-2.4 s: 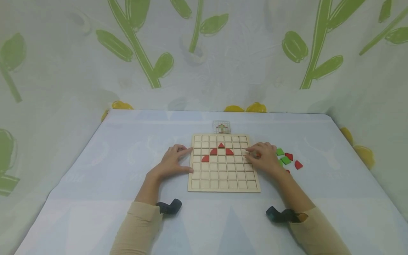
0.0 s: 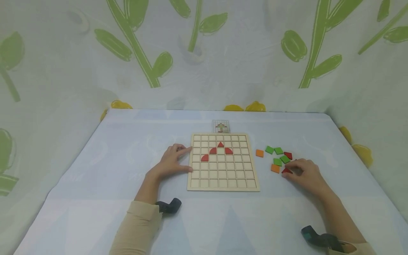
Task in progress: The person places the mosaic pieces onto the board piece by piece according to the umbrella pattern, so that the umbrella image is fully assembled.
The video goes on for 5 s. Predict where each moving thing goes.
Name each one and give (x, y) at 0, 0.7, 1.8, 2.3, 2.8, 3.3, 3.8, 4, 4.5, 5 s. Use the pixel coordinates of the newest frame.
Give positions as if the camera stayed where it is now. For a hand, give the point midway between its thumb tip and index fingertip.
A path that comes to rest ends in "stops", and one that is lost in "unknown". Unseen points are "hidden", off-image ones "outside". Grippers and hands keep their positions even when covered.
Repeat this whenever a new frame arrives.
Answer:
red quarter-circle mosaic piece: (286, 171) (286, 171) (286, 170) (282, 169) (275, 167) (268, 165) (261, 162) (257, 161) (248, 157) (240, 157)
right hand: (284, 172) (284, 172) (284, 172) (280, 171) (274, 170) (265, 167) (258, 165) (253, 163) (244, 159) (237, 158)

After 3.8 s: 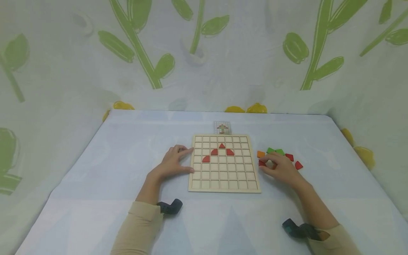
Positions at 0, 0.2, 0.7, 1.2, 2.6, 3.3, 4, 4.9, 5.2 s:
red quarter-circle mosaic piece: (262, 164) (258, 162) (249, 159) (242, 158) (239, 159) stops
right hand: (259, 166) (255, 164) (246, 160) (238, 159) (239, 159) (253, 160) (269, 160) (292, 158) (292, 157)

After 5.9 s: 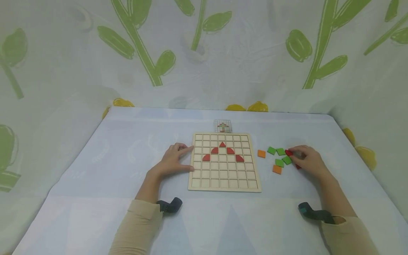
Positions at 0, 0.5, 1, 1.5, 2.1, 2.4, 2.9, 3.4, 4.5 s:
red quarter-circle mosaic piece: (289, 153) (285, 152) (280, 151) (273, 153) (263, 154) (258, 155) (248, 157) (240, 160) (222, 172)
right hand: (291, 154) (287, 153) (281, 153) (274, 155) (265, 157) (258, 157) (248, 159) (239, 162) (221, 175)

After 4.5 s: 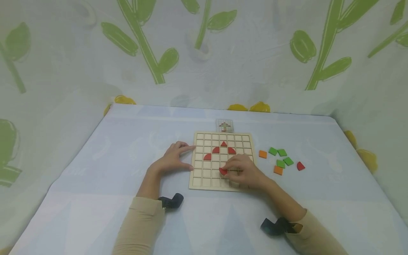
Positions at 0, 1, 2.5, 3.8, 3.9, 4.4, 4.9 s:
red quarter-circle mosaic piece: (223, 171) (217, 182) stops
right hand: (222, 175) (216, 185) (224, 181) (249, 174) (252, 174) (265, 170) (279, 169)

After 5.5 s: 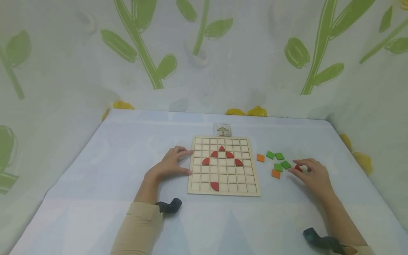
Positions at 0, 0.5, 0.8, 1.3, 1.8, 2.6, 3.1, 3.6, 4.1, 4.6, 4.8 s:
red quarter-circle mosaic piece: (298, 169) (298, 169) (299, 168) (296, 168) (296, 168) (291, 167) (284, 167) (271, 167) (260, 168) (248, 171) (245, 172)
right hand: (292, 166) (296, 168) (296, 169) (296, 168) (296, 170) (289, 168) (281, 169) (269, 169) (258, 170) (246, 173) (242, 174)

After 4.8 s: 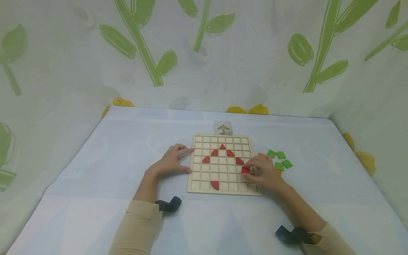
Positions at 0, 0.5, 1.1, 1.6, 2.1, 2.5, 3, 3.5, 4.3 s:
red quarter-circle mosaic piece: (245, 171) (235, 177) (225, 184) stops
right hand: (243, 173) (230, 179) (221, 186) (219, 188) (220, 187) (225, 181) (235, 174) (248, 166) (261, 159)

